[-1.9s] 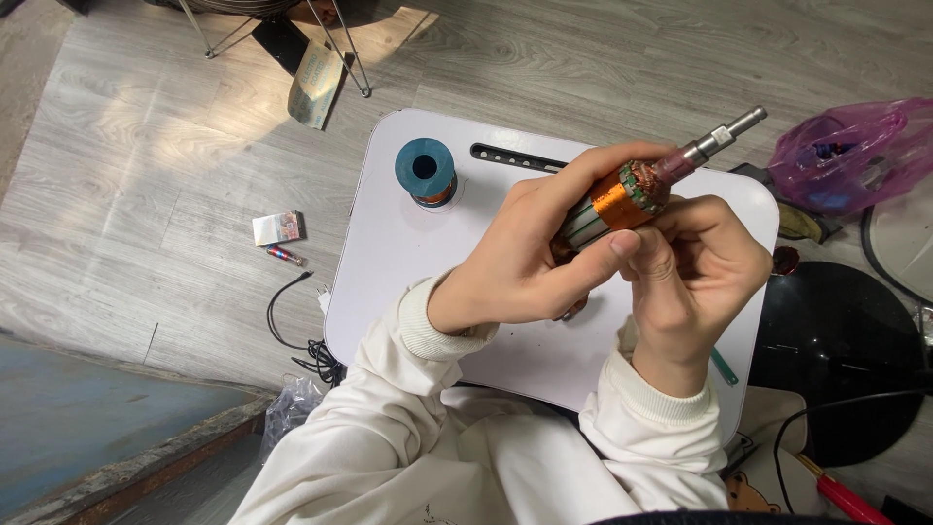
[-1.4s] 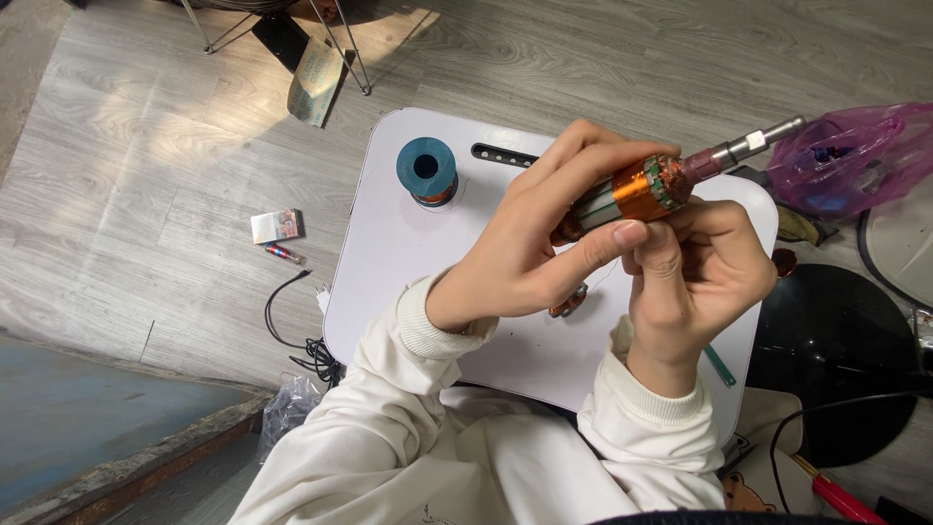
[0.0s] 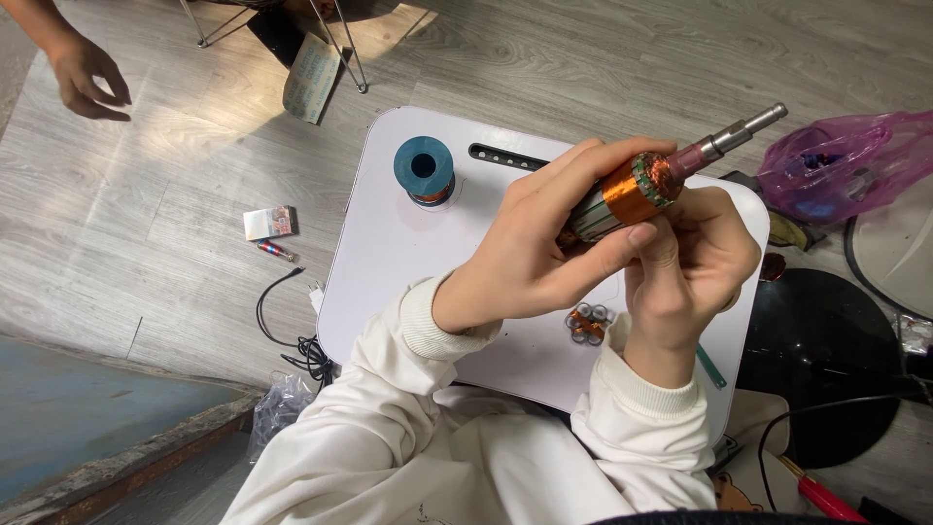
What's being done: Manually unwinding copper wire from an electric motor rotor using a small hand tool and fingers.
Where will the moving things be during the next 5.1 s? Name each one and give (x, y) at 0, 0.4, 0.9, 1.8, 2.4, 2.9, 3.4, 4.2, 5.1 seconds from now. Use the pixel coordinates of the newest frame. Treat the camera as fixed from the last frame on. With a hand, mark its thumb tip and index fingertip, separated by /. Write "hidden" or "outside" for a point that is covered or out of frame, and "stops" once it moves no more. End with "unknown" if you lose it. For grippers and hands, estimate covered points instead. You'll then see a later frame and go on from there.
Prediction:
motor rotor with copper windings: (639, 187) (644, 196) (643, 226) (640, 224) (638, 222) (653, 237) (654, 250) (667, 262) (658, 230)
left hand: (647, 228)/(660, 147) (630, 222)/(649, 158) (615, 246)/(648, 181) (602, 247)/(641, 179) (619, 221)/(633, 182) (636, 228)/(637, 210) (625, 225)/(639, 217) (633, 235)/(645, 233) (641, 232)/(647, 204)
right hand: (651, 220)/(655, 215) (698, 228)/(769, 169) (638, 255)/(664, 193) (646, 262)/(691, 197) unknown

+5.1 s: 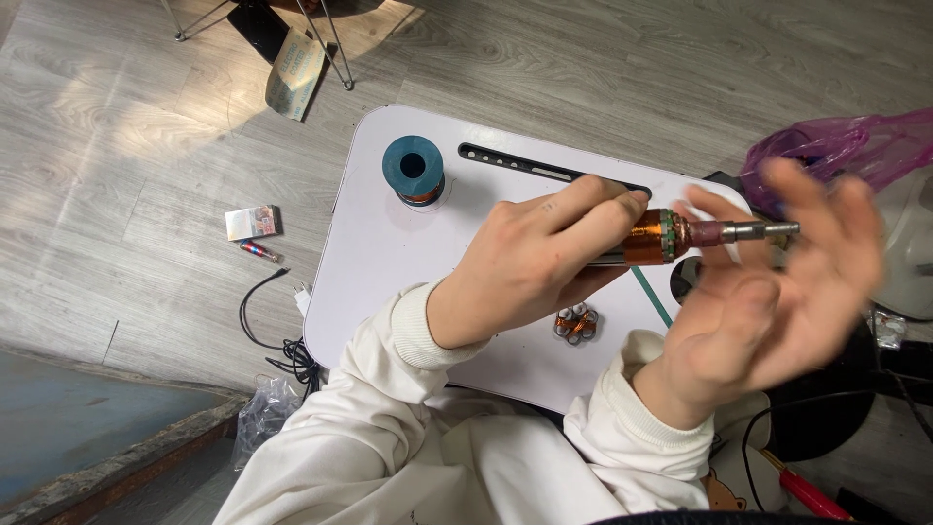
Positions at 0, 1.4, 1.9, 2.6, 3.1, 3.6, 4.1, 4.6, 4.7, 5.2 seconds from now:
motor rotor with copper windings: (652, 238) (637, 206) (628, 212) (656, 195) (647, 205) (631, 215) (626, 215) (628, 220) (633, 220) (655, 212)
left hand: (634, 239)/(641, 211) (599, 235)/(655, 198) (629, 248)/(637, 210) (626, 216)/(678, 153) (621, 225)/(667, 164) (616, 244)/(654, 175) (623, 250)/(649, 180) (604, 252)/(654, 185) (607, 245)/(657, 184) (633, 233)/(678, 165)
right hand: (753, 263)/(837, 185) (641, 239)/(647, 229) (633, 244)/(643, 240) (651, 230)/(658, 241) (640, 238)/(650, 244) (634, 248)/(642, 243) (629, 249)/(638, 251) (631, 252)/(641, 253) (633, 252)/(645, 254) (654, 244)/(658, 248)

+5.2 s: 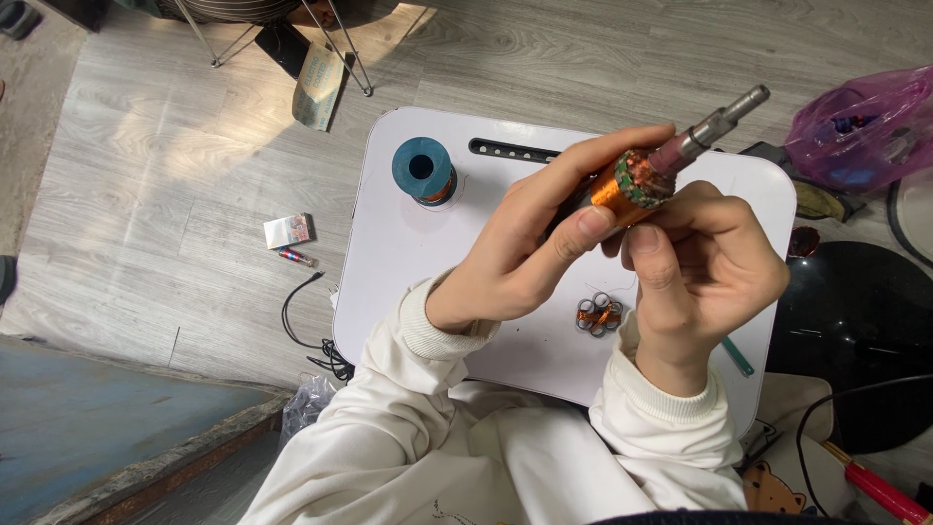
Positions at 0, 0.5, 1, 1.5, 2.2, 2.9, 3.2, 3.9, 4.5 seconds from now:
motor rotor with copper windings: (631, 187) (615, 194) (607, 205) (600, 213) (629, 196) (614, 188) (617, 189) (617, 191) (626, 187)
left hand: (605, 211)/(657, 136) (590, 223)/(642, 149) (579, 233)/(635, 163) (579, 237)/(632, 173) (589, 219)/(649, 136) (593, 219)/(631, 145) (594, 221)/(632, 145) (589, 229)/(633, 147) (624, 227)/(642, 144)
right hand: (643, 221)/(652, 226) (631, 227)/(640, 229) (624, 231)/(635, 233) (617, 235)/(618, 230) (638, 227)/(644, 229) (625, 221)/(641, 229) (626, 221)/(638, 227) (626, 222)/(637, 234) (635, 218)/(640, 228)

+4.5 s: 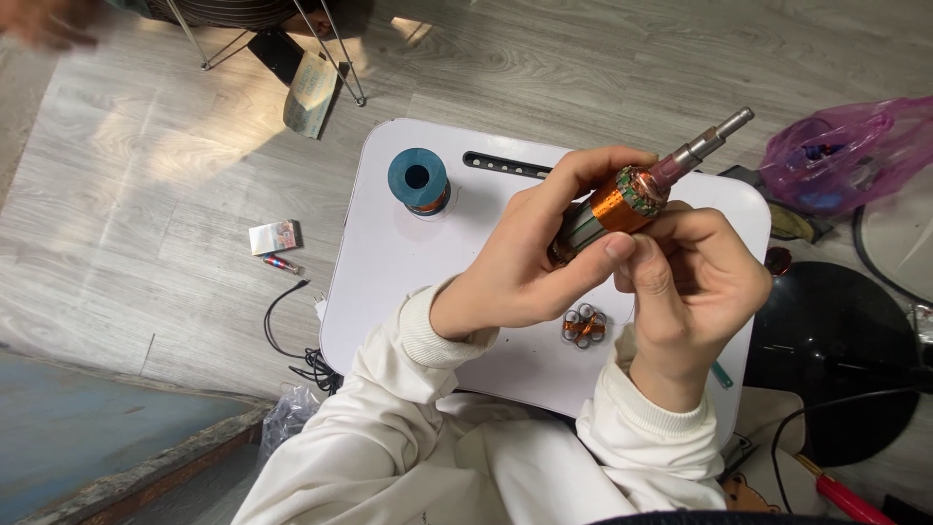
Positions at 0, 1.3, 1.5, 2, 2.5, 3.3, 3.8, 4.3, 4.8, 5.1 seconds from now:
motor rotor with copper windings: (627, 201) (637, 231) (641, 233) (617, 211) (612, 195) (618, 199) (625, 183) (612, 198) (626, 182) (619, 188)
left hand: (626, 239)/(642, 161) (640, 267)/(648, 189) (639, 272)/(647, 191) (624, 242)/(632, 168) (619, 224)/(637, 160) (591, 222)/(646, 162) (604, 214)/(644, 129) (599, 229)/(637, 162) (601, 210)/(639, 126) (603, 217)/(643, 137)
right hand: (633, 231)/(636, 241) (632, 262)/(668, 172) (633, 261)/(664, 183) (655, 244)/(669, 181) (629, 226)/(639, 227) (636, 231)/(647, 234) (641, 216)/(650, 219) (625, 227)/(637, 226) (634, 211)/(646, 218) (625, 218)/(637, 222)

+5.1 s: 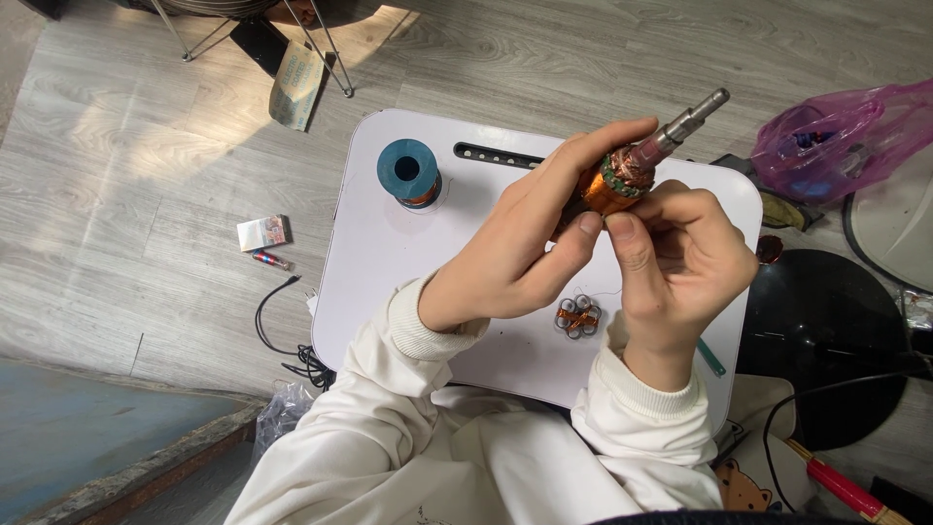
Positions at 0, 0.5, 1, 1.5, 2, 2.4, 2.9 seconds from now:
motor rotor with copper windings: (617, 181) (610, 189) (596, 196) (594, 199) (582, 204) (596, 198) (605, 186)
left hand: (600, 211)/(641, 128) (592, 219)/(634, 140) (583, 221)/(623, 150) (583, 228)/(621, 156) (579, 236)/(616, 168) (608, 233)/(633, 151) (618, 225)/(634, 118)
right hand: (621, 211)/(634, 215) (629, 219)/(639, 224) (619, 217)/(627, 222) (619, 224)/(624, 229) (614, 224)/(619, 230) (623, 215)/(624, 220) (635, 194)/(633, 199)

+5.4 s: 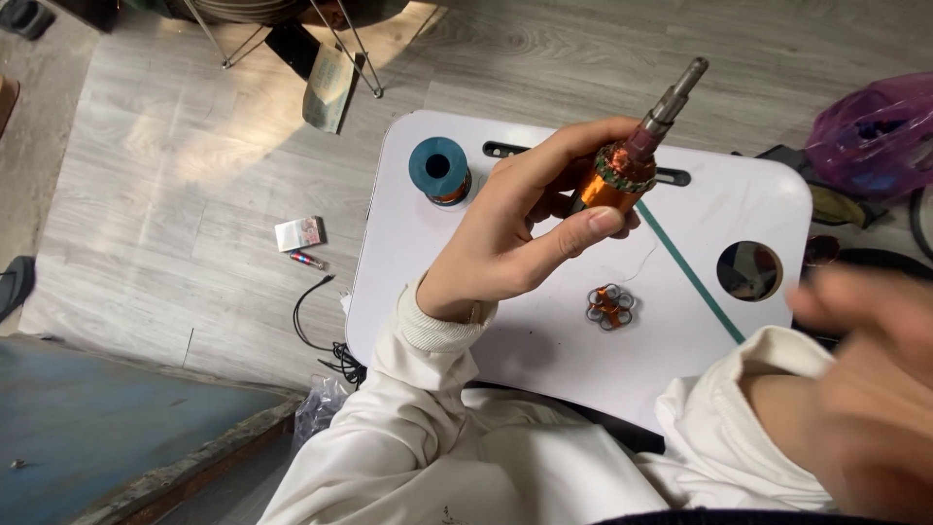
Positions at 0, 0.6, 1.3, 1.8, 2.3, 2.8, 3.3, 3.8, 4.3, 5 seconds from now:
motor rotor with copper windings: (617, 178) (637, 181) (642, 183) (663, 185) (642, 191) (657, 183) (660, 176) (662, 196) (654, 208) (660, 202)
left hand: (613, 215)/(633, 131) (630, 211)/(664, 123) (636, 228)/(677, 106) (625, 205)/(688, 126) (616, 216)/(677, 147) (631, 219)/(689, 133) (635, 209)/(681, 122) (638, 223)/(693, 147) (641, 247)/(684, 165) (638, 233)/(685, 156)
right hand: (908, 343)/(865, 296) (656, 210)/(666, 210) (658, 211)/(671, 212) (670, 220)/(678, 220) (655, 220)/(667, 219) (662, 212)/(672, 212) (658, 205)/(668, 217) (666, 228)/(675, 232) (658, 240)/(667, 235) (667, 235)/(671, 245)

